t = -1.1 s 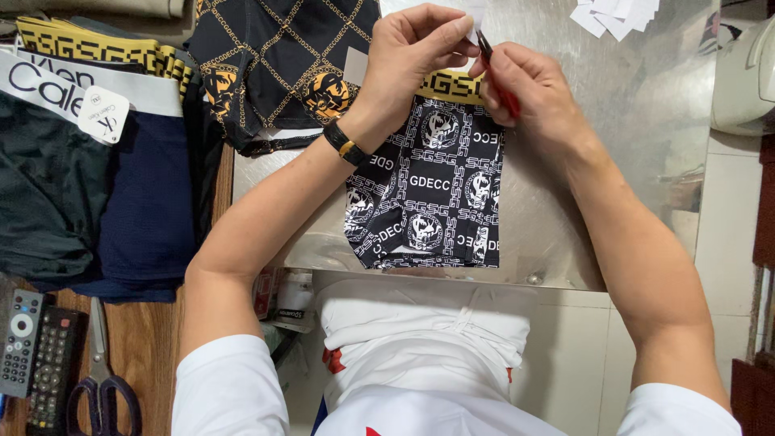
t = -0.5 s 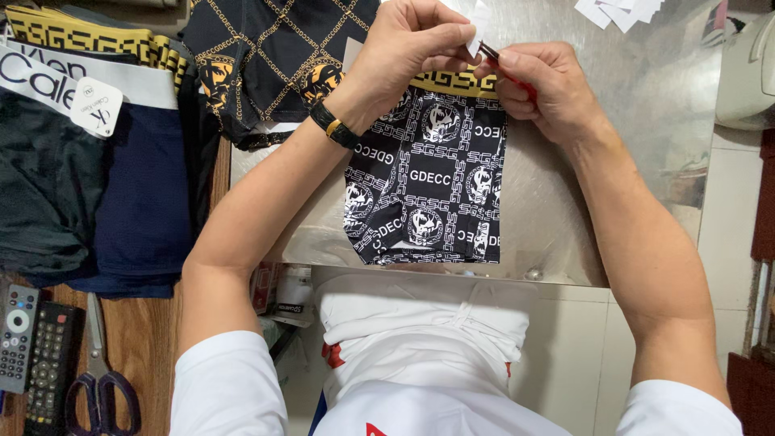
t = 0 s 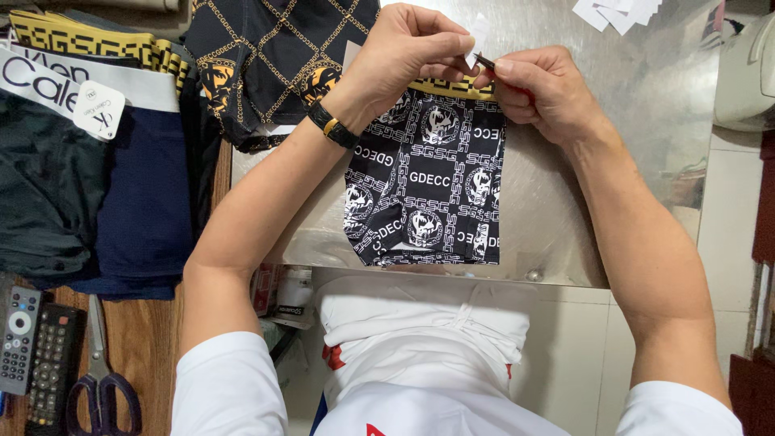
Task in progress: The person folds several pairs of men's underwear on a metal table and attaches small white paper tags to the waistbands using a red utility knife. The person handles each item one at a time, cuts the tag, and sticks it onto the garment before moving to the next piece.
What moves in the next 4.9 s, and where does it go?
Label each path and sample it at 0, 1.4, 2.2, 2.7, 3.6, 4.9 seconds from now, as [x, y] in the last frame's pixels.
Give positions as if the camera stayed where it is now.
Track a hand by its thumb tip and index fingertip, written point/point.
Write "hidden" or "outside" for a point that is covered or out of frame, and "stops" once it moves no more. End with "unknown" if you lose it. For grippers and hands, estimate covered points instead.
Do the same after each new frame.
small white paper tag: [470, 56] [479, 34] [471, 52] [469, 55] [479, 40] [467, 50]
left hand: [465, 38]/[469, 44] [465, 25]/[474, 28] [467, 37]/[466, 42] [468, 40]/[467, 48] [467, 34]/[474, 35] [465, 29]/[456, 47]
right hand: [503, 64]/[486, 87] [504, 45]/[487, 71] [509, 56]/[492, 81] [507, 60]/[492, 85] [506, 45]/[495, 76] [509, 57]/[488, 79]

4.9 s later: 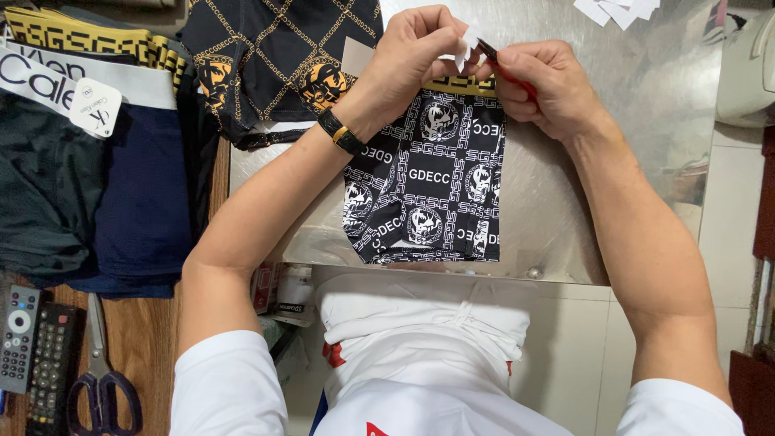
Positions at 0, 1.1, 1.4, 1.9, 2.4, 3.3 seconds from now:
red-handled cutting pliers: [509, 70] [563, 34] [600, 51] stops
small white paper tag: [466, 47] [482, 36] [487, 55] [483, 47] [520, 86] [503, 96]
left hand: [463, 26]/[455, 44] [478, 46]/[472, 49] [483, 60]/[471, 64] [467, 45]/[468, 32] [479, 110]/[488, 48] [473, 110]/[481, 84]
right hand: [508, 54]/[487, 76] [526, 39]/[538, 20] [495, 45]/[492, 43] [499, 51]/[498, 20] [534, 67]/[536, 59] [508, 81]/[518, 79]

